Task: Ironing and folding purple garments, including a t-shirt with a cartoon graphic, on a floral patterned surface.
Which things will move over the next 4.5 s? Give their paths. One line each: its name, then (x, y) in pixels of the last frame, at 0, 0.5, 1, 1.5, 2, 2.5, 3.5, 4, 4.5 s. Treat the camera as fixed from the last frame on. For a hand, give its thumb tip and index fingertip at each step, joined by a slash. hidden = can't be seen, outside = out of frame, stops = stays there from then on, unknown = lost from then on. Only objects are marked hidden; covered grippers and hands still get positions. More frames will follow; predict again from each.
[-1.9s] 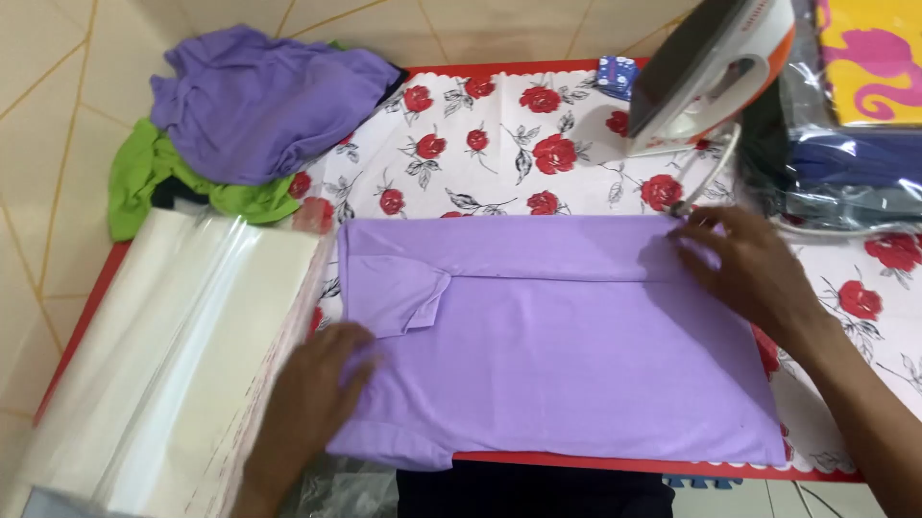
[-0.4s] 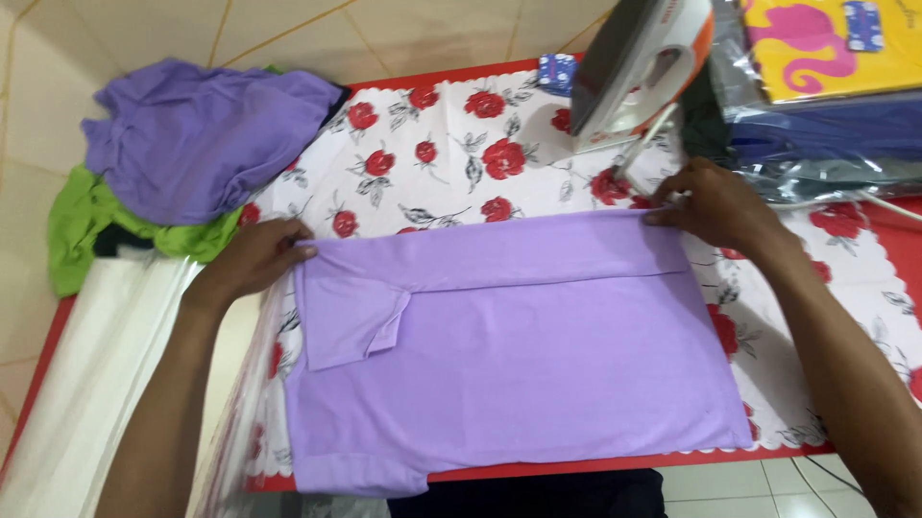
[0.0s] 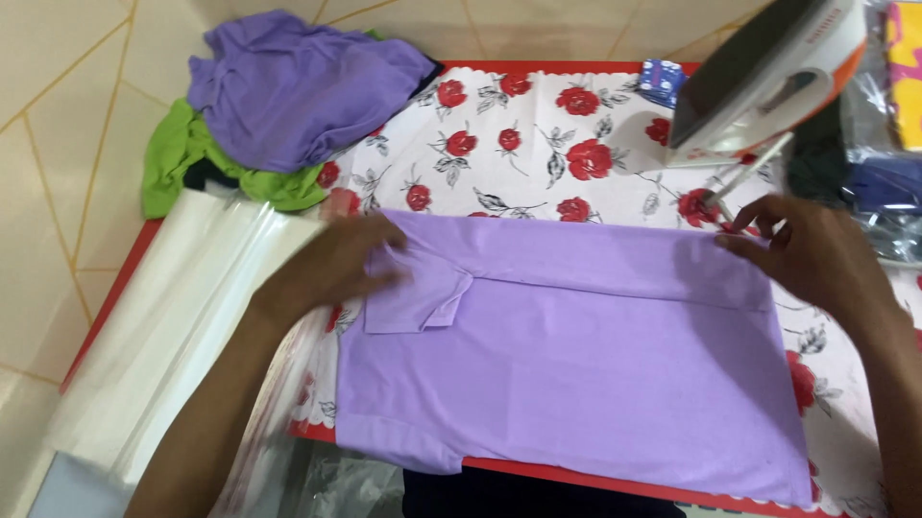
light purple t-shirt: (569, 353) (559, 356) (552, 344) (553, 343) (547, 344) (548, 346) (562, 346) stops
left hand: (401, 280)/(404, 249) (421, 317)/(425, 309) (397, 268)/(407, 236) (408, 223)/(411, 202) (392, 224)/(393, 205) (394, 221)/(406, 200) (381, 259)/(378, 242) (381, 243)/(387, 238) (377, 231)/(376, 233)
right hand: (719, 242)/(738, 233) (449, 317)/(437, 300) (462, 252)/(448, 230) (475, 248)/(471, 230) (450, 260)/(440, 243) (454, 265)/(445, 243) (471, 279)/(461, 271) (502, 268)/(476, 241) (845, 50)/outside

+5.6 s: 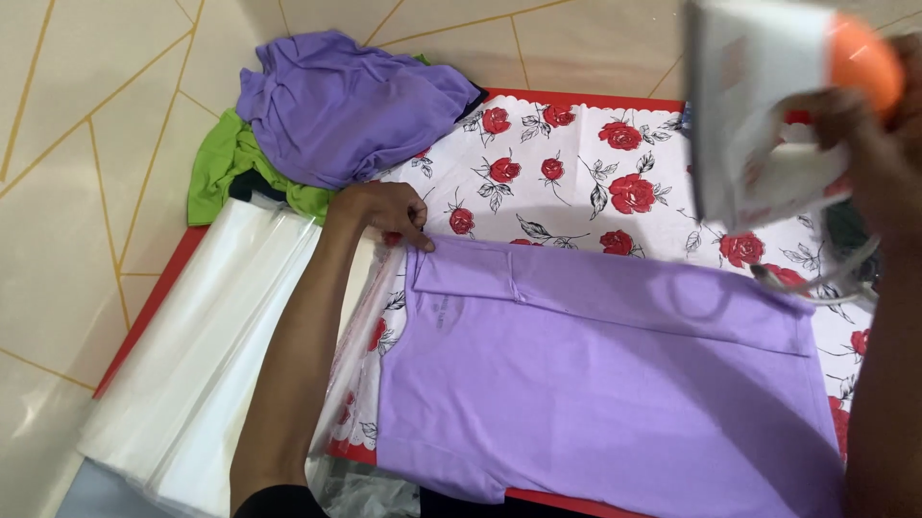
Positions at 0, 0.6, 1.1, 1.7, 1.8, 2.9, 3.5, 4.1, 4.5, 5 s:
white and orange iron: (778, 115) (541, 263) (524, 269) (503, 268) (499, 265) (576, 285) (613, 274) (708, 299) (771, 329) (803, 338)
left hand: (427, 255)/(406, 228) (425, 253)/(414, 239) (427, 252)/(414, 238) (426, 249)/(413, 238) (425, 247)/(411, 237) (428, 243)/(413, 232) (428, 245)/(413, 236) (428, 243)/(409, 234) (435, 248)/(403, 239) (487, 254)/(476, 238)
right hand: (842, 96)/(851, 66) (521, 250)/(523, 223) (505, 264)/(504, 235) (472, 262)/(482, 240) (470, 258)/(478, 235) (545, 275)/(548, 252) (582, 257)/(586, 230) (679, 277)/(681, 250) (744, 310)/(740, 278) (781, 317)/(786, 286)

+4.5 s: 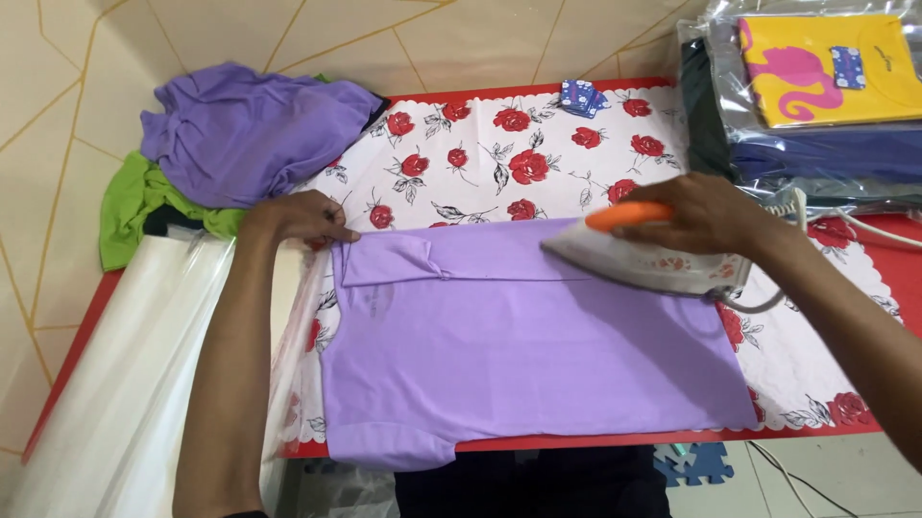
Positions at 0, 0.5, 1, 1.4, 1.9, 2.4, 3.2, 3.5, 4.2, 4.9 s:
white and orange iron: (651, 248) (682, 252) (678, 252) (666, 259) (640, 290) (615, 323) (455, 353) (416, 365) (431, 391) (580, 414)
left hand: (360, 241)/(327, 237) (406, 235)/(394, 222) (424, 255)/(422, 249) (425, 240)/(427, 237) (408, 335)/(419, 316) (399, 466)/(401, 424) (363, 469)/(360, 446) (361, 474)/(357, 450) (346, 479)/(350, 458) (344, 473)/(351, 455)
right hand: (624, 234)/(622, 212) (659, 237)/(663, 214) (660, 238)/(660, 212) (656, 247)/(645, 231) (647, 293)/(617, 274) (602, 310)/(612, 280) (412, 340)/(448, 305) (369, 361)/(409, 331) (393, 392)/(429, 357) (563, 422)/(581, 391)

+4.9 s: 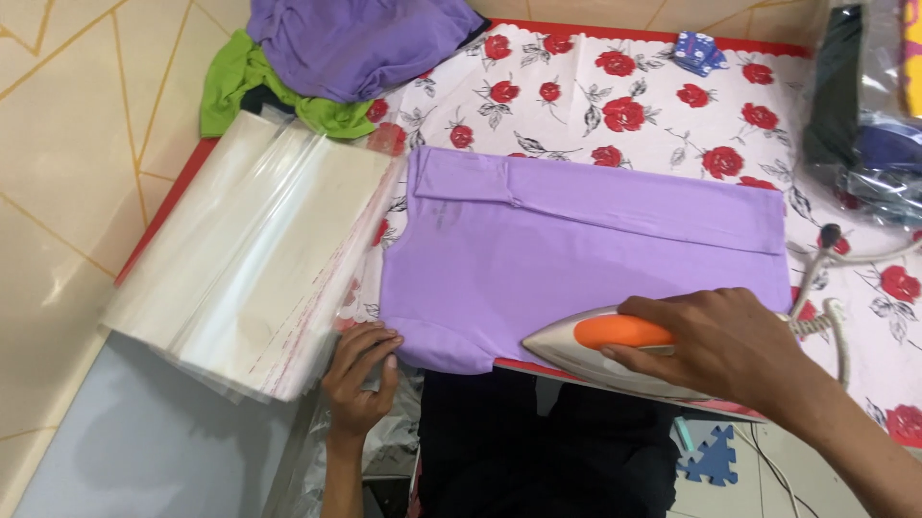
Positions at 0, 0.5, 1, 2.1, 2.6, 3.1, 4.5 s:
white and orange iron: (627, 353) (781, 370) (867, 374) outside (825, 6) (818, 39) (815, 48)
right hand: (609, 354)/(632, 333) (775, 361)/(809, 350) (850, 353)/(899, 353) outside outside (908, 31)/(850, 25) (740, 423)/(723, 378)

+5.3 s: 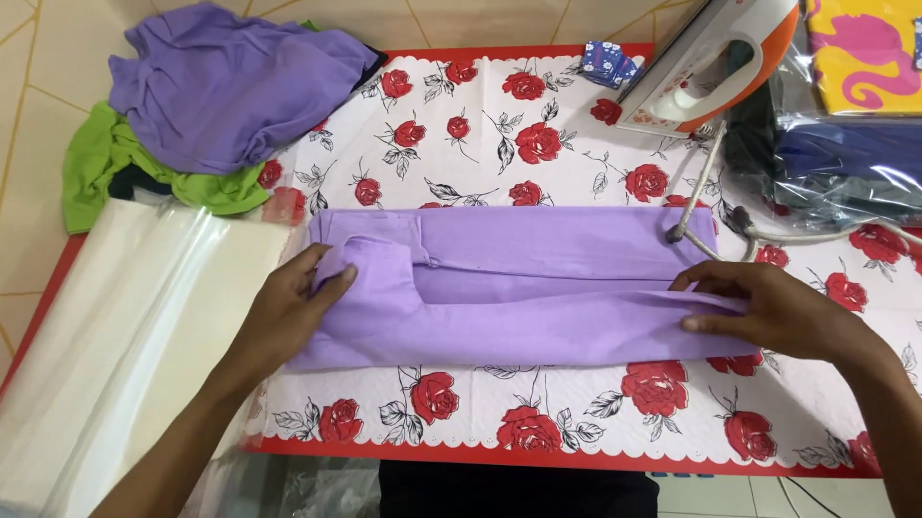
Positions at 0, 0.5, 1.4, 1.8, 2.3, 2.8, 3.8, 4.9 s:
white and orange iron: (713, 65) (713, 65) (713, 65) (713, 65) (713, 65) (713, 65) (713, 65) (605, 185)
left hand: (353, 269)/(355, 273) (358, 220)/(365, 226) (410, 333)/(401, 319) (328, 362)/(319, 343) (291, 365)/(309, 350) (491, 365)/(510, 304) (376, 244)/(344, 156) (382, 235)/(355, 187)
right hand: (686, 327)/(672, 297) (696, 303)/(747, 326) (677, 340)/(669, 324) (722, 357)/(729, 337) (730, 347)/(747, 312) (649, 373)/(652, 294) (746, 70)/outside (571, 209)/(554, 171)

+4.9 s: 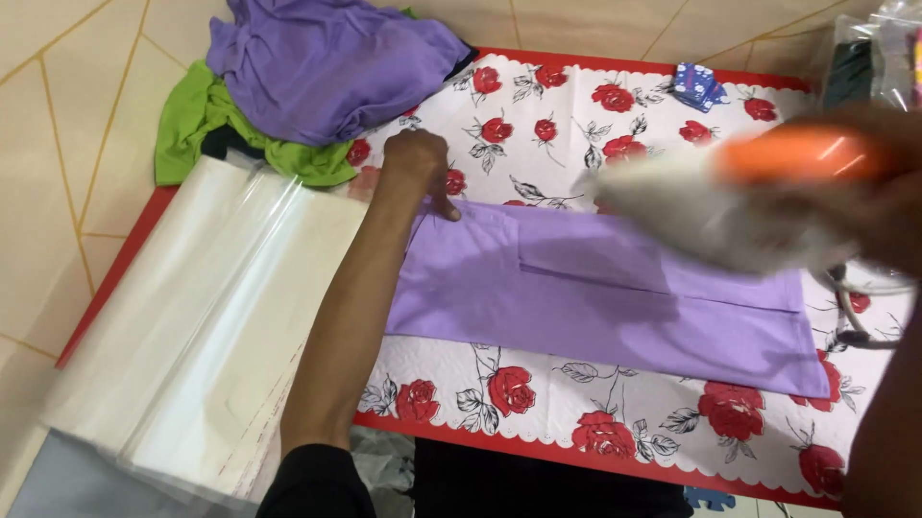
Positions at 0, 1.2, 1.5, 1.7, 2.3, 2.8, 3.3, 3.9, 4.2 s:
light purple t-shirt: (598, 288) (610, 292) (615, 291) (616, 293) (614, 292) (601, 287) (588, 289) (581, 291) (572, 287)
white and orange iron: (749, 199) (501, 313) (478, 305) (473, 316) (469, 308) (543, 318) (713, 342) (841, 375) (874, 389)
left hand: (456, 224)/(432, 173) (440, 226)/(431, 168) (440, 224)/(432, 170) (440, 222)/(433, 171) (439, 223)/(433, 169) (438, 225)/(432, 167) (438, 226)/(426, 166) (435, 226)/(440, 146) (430, 226)/(440, 147)
right hand: (705, 219)/(688, 180) (469, 308)/(484, 278) (442, 302)/(462, 273) (440, 311)/(453, 281) (435, 310)/(451, 279) (507, 321)/(515, 286) (698, 327)/(684, 304) (831, 360)/(839, 321) (862, 380)/(878, 365)

